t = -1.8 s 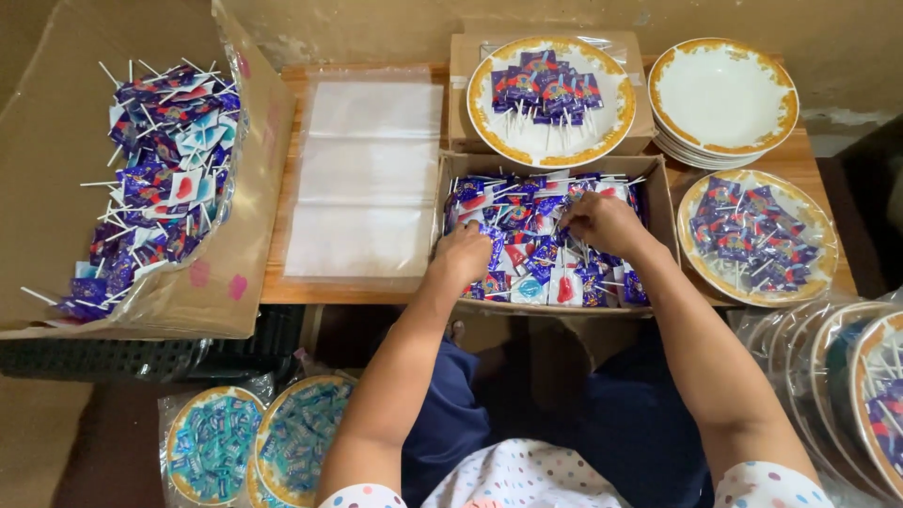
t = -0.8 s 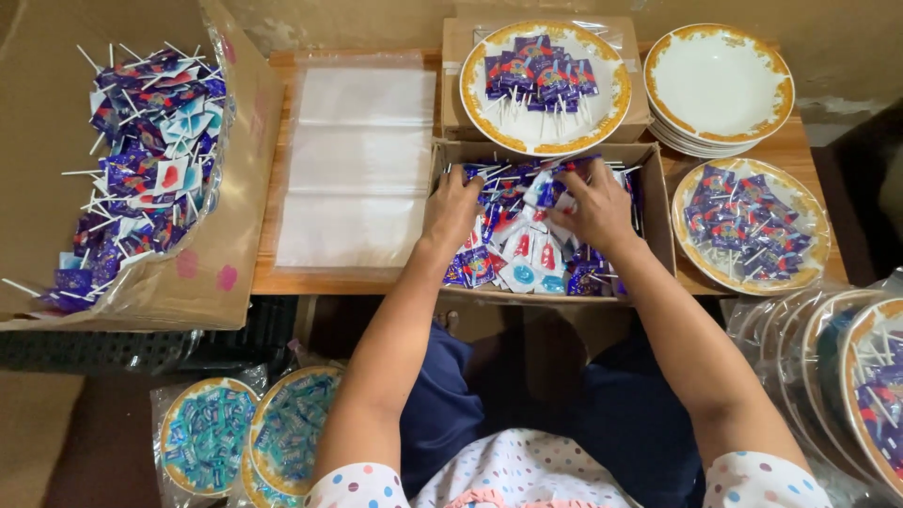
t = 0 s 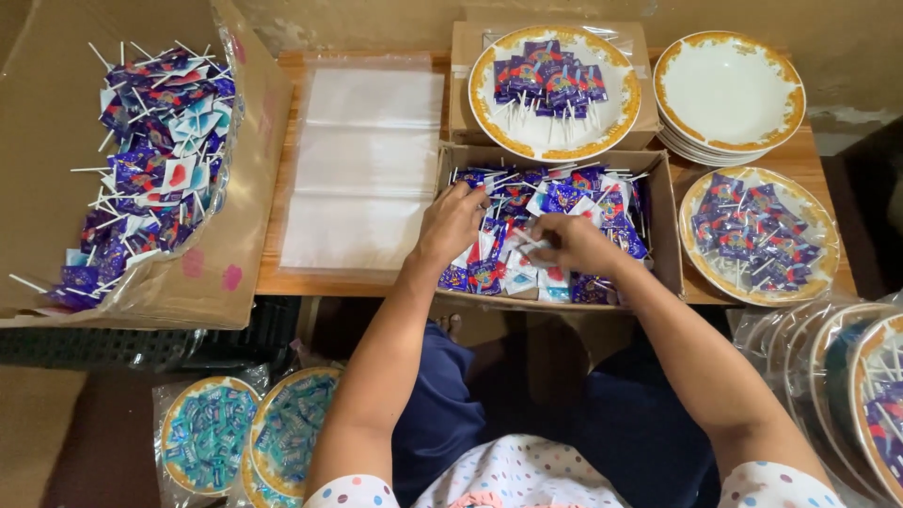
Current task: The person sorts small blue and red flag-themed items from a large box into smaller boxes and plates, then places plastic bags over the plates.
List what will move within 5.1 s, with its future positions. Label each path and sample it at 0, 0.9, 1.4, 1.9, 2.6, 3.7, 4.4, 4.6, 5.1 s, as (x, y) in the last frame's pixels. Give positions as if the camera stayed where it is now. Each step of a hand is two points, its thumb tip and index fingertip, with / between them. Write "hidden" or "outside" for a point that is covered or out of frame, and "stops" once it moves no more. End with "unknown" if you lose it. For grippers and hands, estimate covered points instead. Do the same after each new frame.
purple-wrapped blue lollipop: hidden (614, 180) (648, 156) (677, 138) (674, 146) (669, 148) (645, 163) (641, 169) (655, 157)
left hand: (481, 211)/(483, 210) (532, 245)/(549, 227) (559, 249)/(583, 258) (609, 230)/(622, 216) (582, 218)/(620, 205) (562, 253)/(575, 247) (529, 233)/(541, 211) (578, 202)/(588, 194) (573, 203)/(572, 207)
right hand: (534, 259)/(536, 241) (628, 197)/(637, 189) (655, 173)/(661, 176) (680, 159)/(683, 167) (681, 165)/(687, 173) (672, 168)/(677, 173) (650, 181)/(659, 181) (655, 182)/(663, 186) (685, 158)/(675, 182)

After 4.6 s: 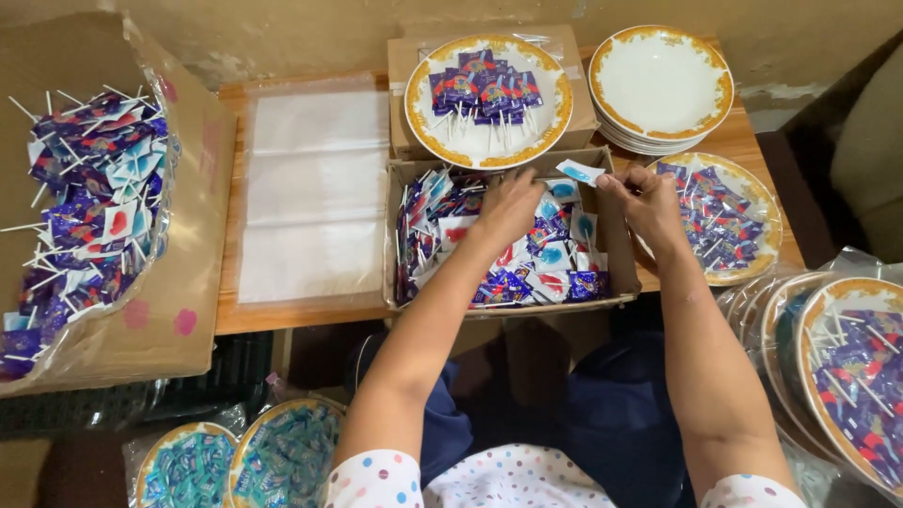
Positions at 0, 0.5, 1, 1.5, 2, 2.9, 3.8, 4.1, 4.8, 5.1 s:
purple-wrapped blue lollipop: (578, 172) (589, 160) (542, 145) (536, 121) (536, 88) (521, 93) hidden hidden hidden hidden
purple-wrapped blue lollipop: hidden (548, 212) (474, 156) (455, 152) (477, 130) (453, 84) hidden hidden hidden hidden
left hand: (529, 208)/(537, 199) (520, 211)/(520, 215) (455, 190)/(453, 187) (443, 192)/(441, 185) (464, 167)/(464, 164) (448, 106)/(438, 109) (485, 223)/(490, 207) (489, 231)/(491, 230) (478, 239)/(483, 225) (483, 242)/(488, 234)
right hand: (594, 183)/(604, 186) (619, 156)/(614, 181) (562, 167)/(566, 165) (560, 131)/(563, 131) (564, 105)/(570, 107) (578, 94)/(581, 98) (564, 215)/(564, 205) (592, 181)/(600, 183) (533, 257)/(555, 263) (539, 258)/(556, 257)

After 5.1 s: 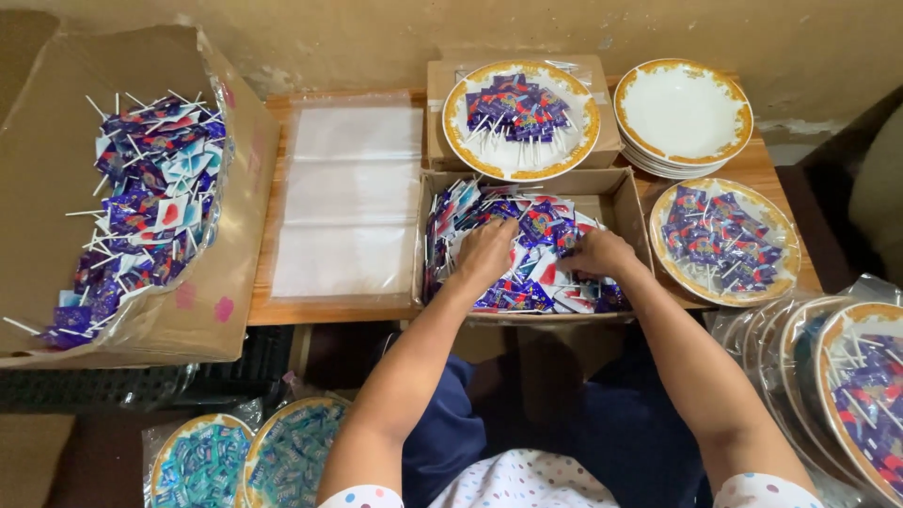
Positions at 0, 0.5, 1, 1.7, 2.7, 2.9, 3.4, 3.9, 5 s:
purple-wrapped lollipop: (567, 244) (555, 155) (551, 108) (538, 120) (538, 120) hidden hidden hidden hidden
purple-wrapped lollipop: hidden (496, 163) (503, 141) (498, 120) hidden hidden hidden hidden hidden
purple-wrapped blue lollipop: hidden hidden hidden hidden (568, 214) (560, 214) (558, 227) (566, 140) (542, 118)
purple-wrapped blue lollipop: hidden hidden hidden hidden (483, 248) (479, 248) (475, 248) (482, 181) (499, 113)
left hand: (509, 249)/(514, 241) (479, 208)/(480, 202) (485, 178)/(488, 172) (489, 142)/(487, 136) (469, 244)/(470, 244) (465, 240)/(465, 241) (449, 257)/(450, 255) (466, 206)/(464, 198) (505, 131)/(497, 139)
right hand: (561, 267)/(577, 268) (572, 178)/(582, 172) (564, 129)/(571, 131) (571, 140)/(575, 139) (594, 233)/(594, 226) (587, 234)/(587, 226) (586, 229)/(582, 222) (583, 164)/(583, 157) (557, 132)/(562, 125)

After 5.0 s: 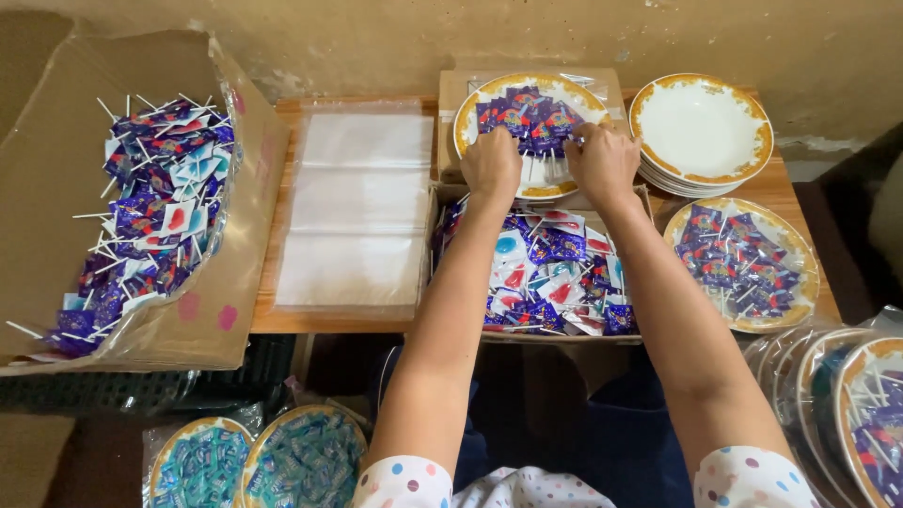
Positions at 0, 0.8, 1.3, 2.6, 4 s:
purple-wrapped lollipop: hidden (595, 243) (593, 236) (597, 189) (557, 132)
purple-wrapped lollipop: hidden (506, 248) (506, 242) (499, 183) (500, 114)
left hand: (516, 143)/(508, 150) (483, 254)/(484, 257) (474, 259)/(480, 258) (475, 220)/(477, 212) (446, 194)/(447, 190)
right hand: (570, 145)/(575, 138) (609, 250)/(612, 242) (593, 249)/(603, 232) (641, 202)/(644, 202) (589, 229)/(587, 224)

